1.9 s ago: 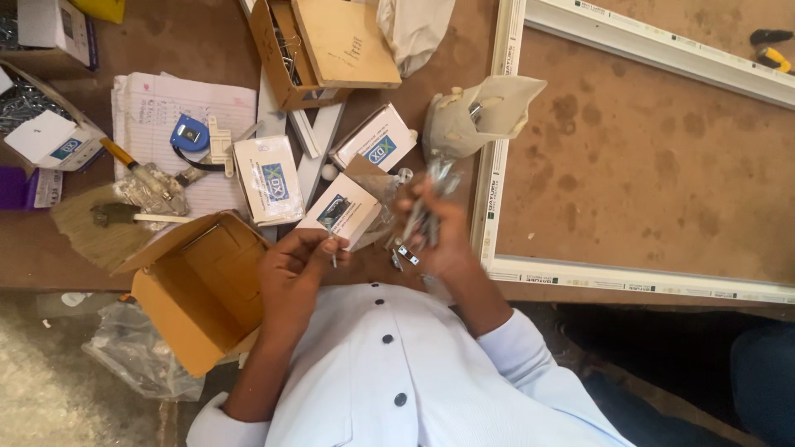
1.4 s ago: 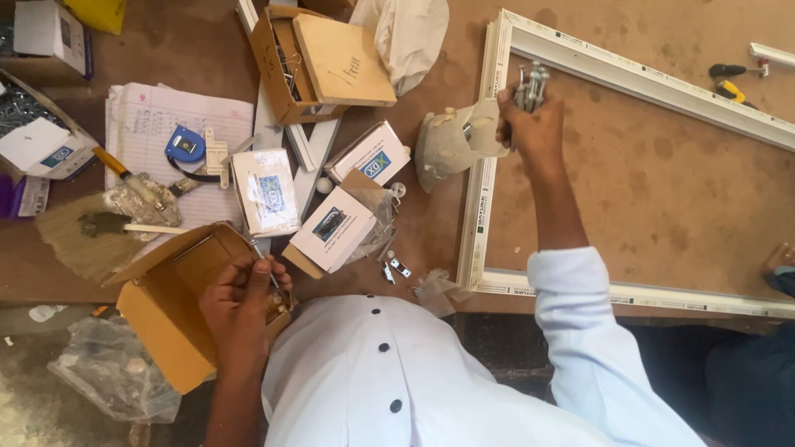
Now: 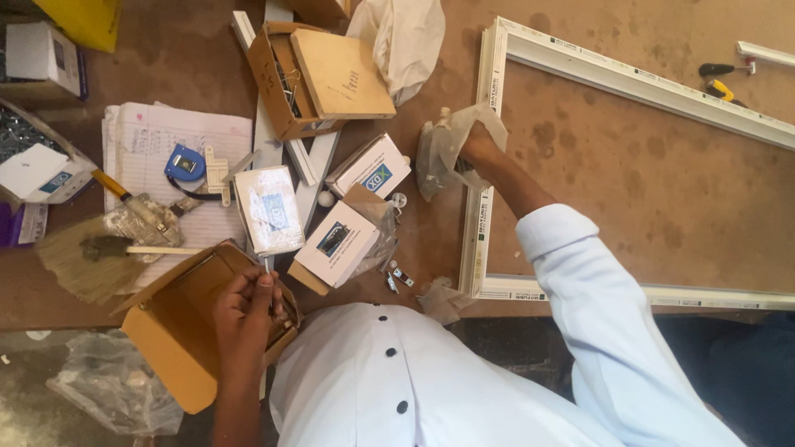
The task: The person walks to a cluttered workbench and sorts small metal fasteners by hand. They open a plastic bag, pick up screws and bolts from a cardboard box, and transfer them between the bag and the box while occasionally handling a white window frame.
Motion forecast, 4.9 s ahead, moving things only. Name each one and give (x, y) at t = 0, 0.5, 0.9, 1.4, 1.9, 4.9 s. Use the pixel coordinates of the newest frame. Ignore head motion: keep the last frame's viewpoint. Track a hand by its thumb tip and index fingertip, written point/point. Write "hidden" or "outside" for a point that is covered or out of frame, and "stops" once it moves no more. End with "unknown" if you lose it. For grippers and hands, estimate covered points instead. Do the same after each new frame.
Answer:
long silver screw: (268, 266) (286, 259) (316, 268) (354, 280) (366, 299) (408, 281)
left hand: (268, 276)/(276, 276) (286, 266)/(292, 266) (287, 277)/(292, 275) (349, 296)/(352, 292) (358, 314)/(359, 311) (309, 181)/(312, 171)
right hand: (430, 126)/(429, 118) (471, 153)/(471, 143) (428, 191)/(423, 171) (372, 270)/(368, 251) (374, 292)/(365, 278) (408, 296)/(411, 288)

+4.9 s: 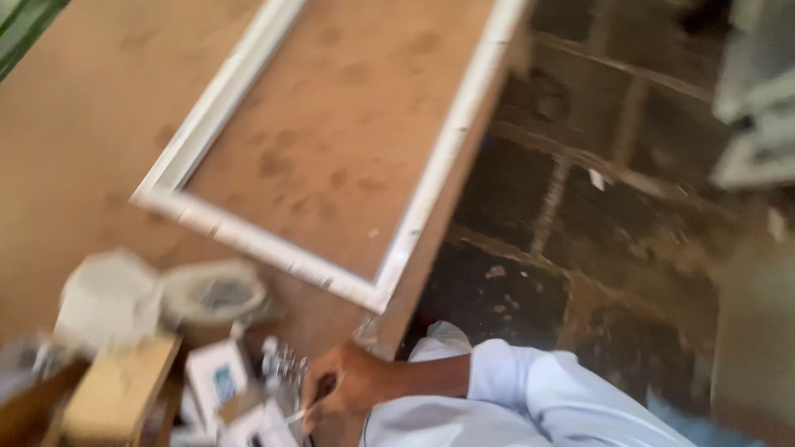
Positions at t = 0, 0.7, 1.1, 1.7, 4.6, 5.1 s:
long silver screw: (302, 413) (277, 398) (263, 396) (283, 389) hidden hidden
grey wall plug: hidden (235, 420) (221, 407) (239, 420) hidden hidden
left hand: (225, 425)/(222, 414) (241, 427)/(229, 411) (227, 416)/(218, 399) (269, 402)/(262, 396) outside outside
right hand: (313, 422)/(314, 407) (313, 391)/(314, 387) (303, 396)/(306, 384) (305, 384)/(308, 368) unknown

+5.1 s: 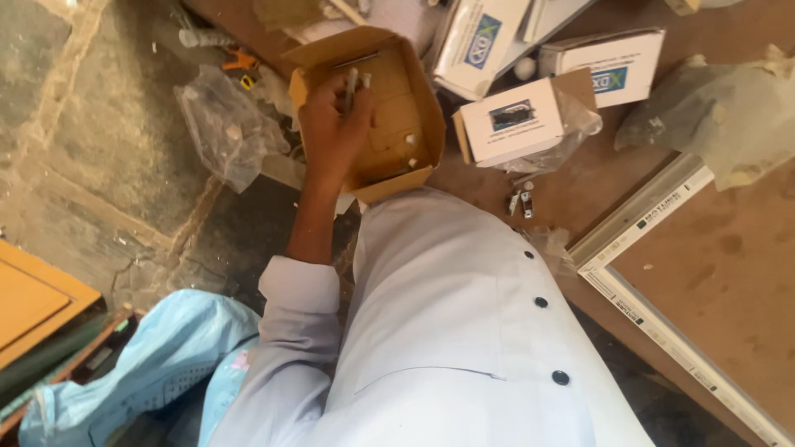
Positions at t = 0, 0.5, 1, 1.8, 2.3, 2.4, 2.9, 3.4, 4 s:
open brown cardboard box: (370, 114) (370, 114) (358, 115) (361, 92) (366, 86) (364, 86) (365, 99) (349, 97) (349, 97)
long silver screw: (355, 60) (355, 60) (355, 60) (355, 60) (355, 33) (353, 33) (365, 50) (382, 75) (474, 191)
pair of grey wall plugs: (355, 87) (272, 107) (182, 158) (224, 165) (205, 171) (199, 173) (207, 167) (259, 151) (375, 168)
left hand: (365, 89)/(371, 95) (280, 107)/(291, 111) (190, 156)/(206, 156) (229, 164)/(244, 165) (210, 170)/(226, 171) (206, 173)/(223, 173) (213, 169)/(228, 168) (268, 151)/(280, 153) (382, 175)/(395, 167)

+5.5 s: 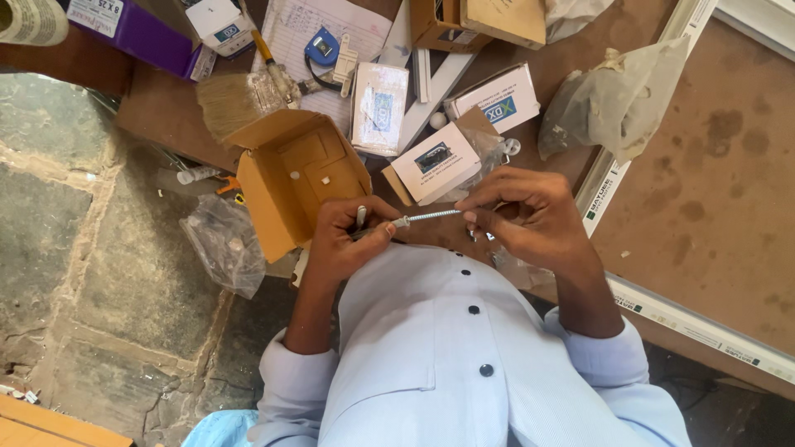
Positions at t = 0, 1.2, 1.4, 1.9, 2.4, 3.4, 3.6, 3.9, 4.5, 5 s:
long silver screw: (434, 215) (417, 261) (424, 258) (437, 260) (433, 263) (467, 210) (472, 210) (472, 210) (457, 224) (472, 230)
pair of grey wall plugs: (379, 221) (384, 264) (392, 261) (399, 262) (394, 270) (437, 236) (445, 235) (465, 239) (454, 244) (473, 241)
left hand: (390, 228)/(399, 223) (397, 265)/(401, 264) (401, 265)/(406, 262) (413, 275)/(415, 270) (419, 271)/(418, 274) (449, 209)/(451, 233) (454, 216)/(459, 234) (458, 215)/(468, 229) (436, 200)/(464, 227) (456, 182)/(491, 202)
right hand: (473, 216)/(464, 204) (431, 255)/(427, 257) (438, 260)/(434, 253) (452, 261)/(455, 262) (449, 257)/(447, 270) (477, 239)/(481, 215) (474, 241)/(483, 201) (487, 243)/(491, 187) (472, 244)/(471, 210) (481, 252)/(479, 215)

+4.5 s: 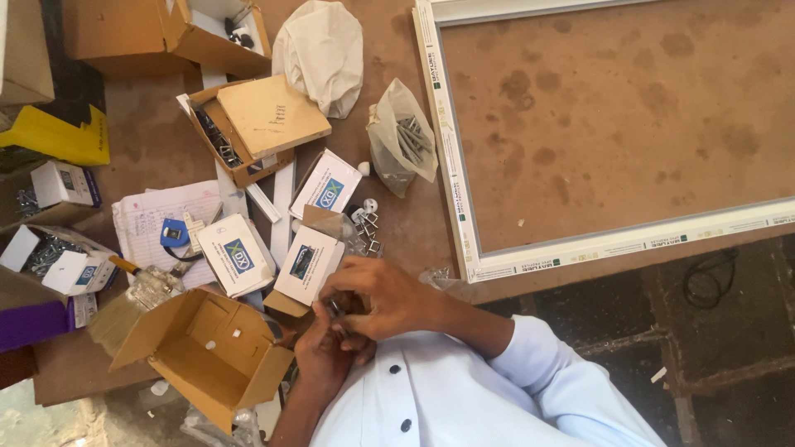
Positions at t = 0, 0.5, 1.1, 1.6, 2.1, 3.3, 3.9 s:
translucent plastic bag: (401, 139) (401, 139) (401, 139) (399, 141) (399, 141) (392, 123) (389, 142)
long silver screw: (334, 309) (347, 307) (398, 214) hidden hidden hidden hidden
pair of grey wall plugs: (340, 328) (353, 315) (415, 179) hidden hidden hidden hidden
left hand: (311, 298)/(353, 302) (309, 278)/(360, 268) (317, 252)/(364, 238) (305, 275)/(332, 254) (301, 281)/(317, 258) (403, 144)/(378, 148) (364, 174)/(361, 189)
right hand: (344, 323)/(324, 297) (358, 323)/(335, 296) (412, 188)/(405, 177) (411, 139)/(409, 118) (401, 123)/(402, 106) (416, 138)/(419, 125) (410, 147)/(413, 129)

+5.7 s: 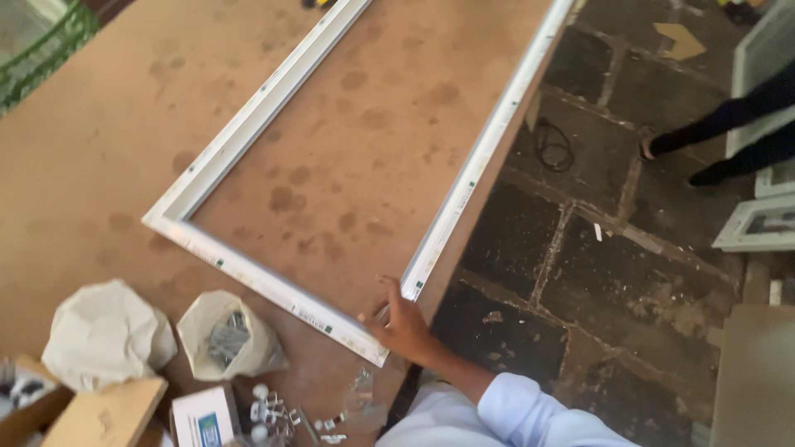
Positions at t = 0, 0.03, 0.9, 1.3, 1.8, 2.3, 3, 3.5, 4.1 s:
left hand: (207, 418)/(228, 424) (207, 418)/(228, 424) outside outside outside outside outside outside outside
right hand: (363, 319)/(380, 279) (367, 319)/(383, 279) (380, 317)/(373, 283) (376, 364)/(360, 330) (329, 416)/(307, 387) outside/(265, 422) (291, 396)/(268, 373) (252, 439)/outside outside

